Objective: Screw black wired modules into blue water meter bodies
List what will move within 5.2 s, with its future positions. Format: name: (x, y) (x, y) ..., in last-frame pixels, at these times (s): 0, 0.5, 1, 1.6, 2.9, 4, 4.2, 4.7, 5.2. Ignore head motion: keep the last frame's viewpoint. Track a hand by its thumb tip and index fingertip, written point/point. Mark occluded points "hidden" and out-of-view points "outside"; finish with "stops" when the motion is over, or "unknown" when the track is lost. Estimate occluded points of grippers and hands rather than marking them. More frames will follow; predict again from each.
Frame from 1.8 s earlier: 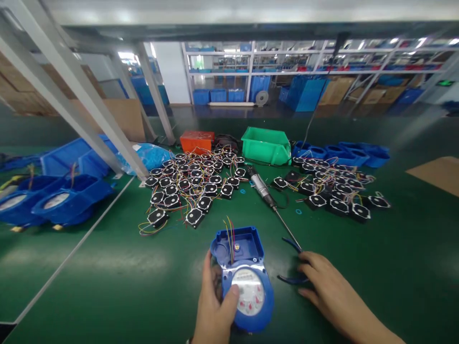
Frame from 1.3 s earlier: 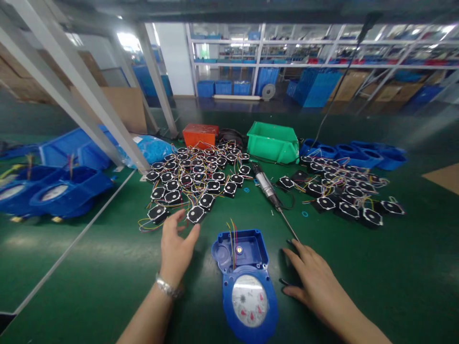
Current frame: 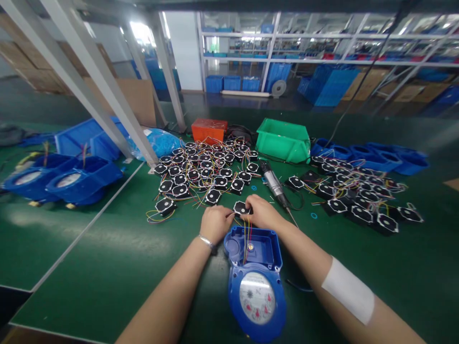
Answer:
blue water meter body: (255, 282) (255, 282) (255, 282) (255, 282) (261, 292) (261, 289) (253, 265) stops
black wired module: (242, 208) (269, 183) (266, 242) (262, 248) (259, 256) stops
corded electric screwdriver: (275, 186) (275, 186) (275, 186) (275, 186) (275, 186) (289, 176) (302, 169) (305, 164) (308, 164)
left hand: (234, 215)/(233, 219) (245, 214)/(237, 220) (238, 242)/(230, 266) (237, 270)/(225, 286) (265, 257)/(267, 241) (269, 245)/(263, 217) (279, 182)/(263, 164) (296, 155)/(299, 165) (298, 159)/(297, 168)
right hand: (243, 216)/(248, 208) (270, 193)/(273, 178) (270, 252)/(263, 234) (267, 257)/(254, 243) (277, 174)/(284, 173) (283, 177)/(286, 169) (299, 173)/(295, 164) (305, 156)/(294, 160) (301, 160)/(299, 162)

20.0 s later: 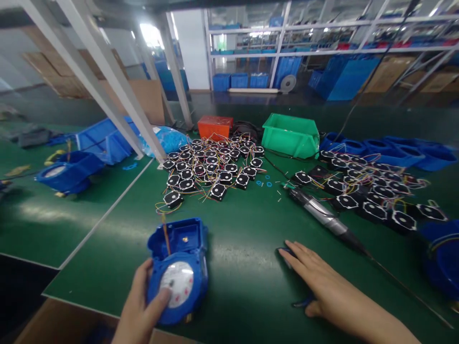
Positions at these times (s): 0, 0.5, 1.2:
blue water meter body: (179, 270) (253, 269) (251, 264)
blue-handled cutting pliers: (298, 279) (301, 281) (286, 216)
left hand: (164, 278)/(154, 259) (244, 281)/(225, 249) (249, 258)/(249, 217)
right hand: (315, 304)/(279, 252) (308, 301)/(286, 255) (300, 229)/(302, 182)

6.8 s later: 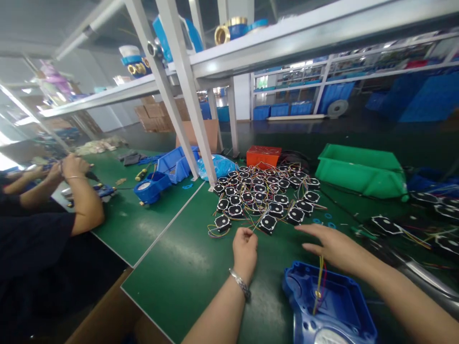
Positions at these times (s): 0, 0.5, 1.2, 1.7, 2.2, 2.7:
black wired module: (268, 223) (279, 228) (300, 223) (374, 236) (382, 298) (343, 303)
left hand: (254, 235)/(253, 235) (258, 240)/(259, 238) (278, 230)/(270, 220) (301, 239)/(295, 239) (318, 288)/(316, 304) (290, 312)/(287, 332)
right hand: (305, 245)/(294, 228) (283, 243)/(276, 232) (299, 232)/(298, 220) (356, 246)/(355, 224) (384, 308)/(367, 285) (350, 319)/(334, 294)

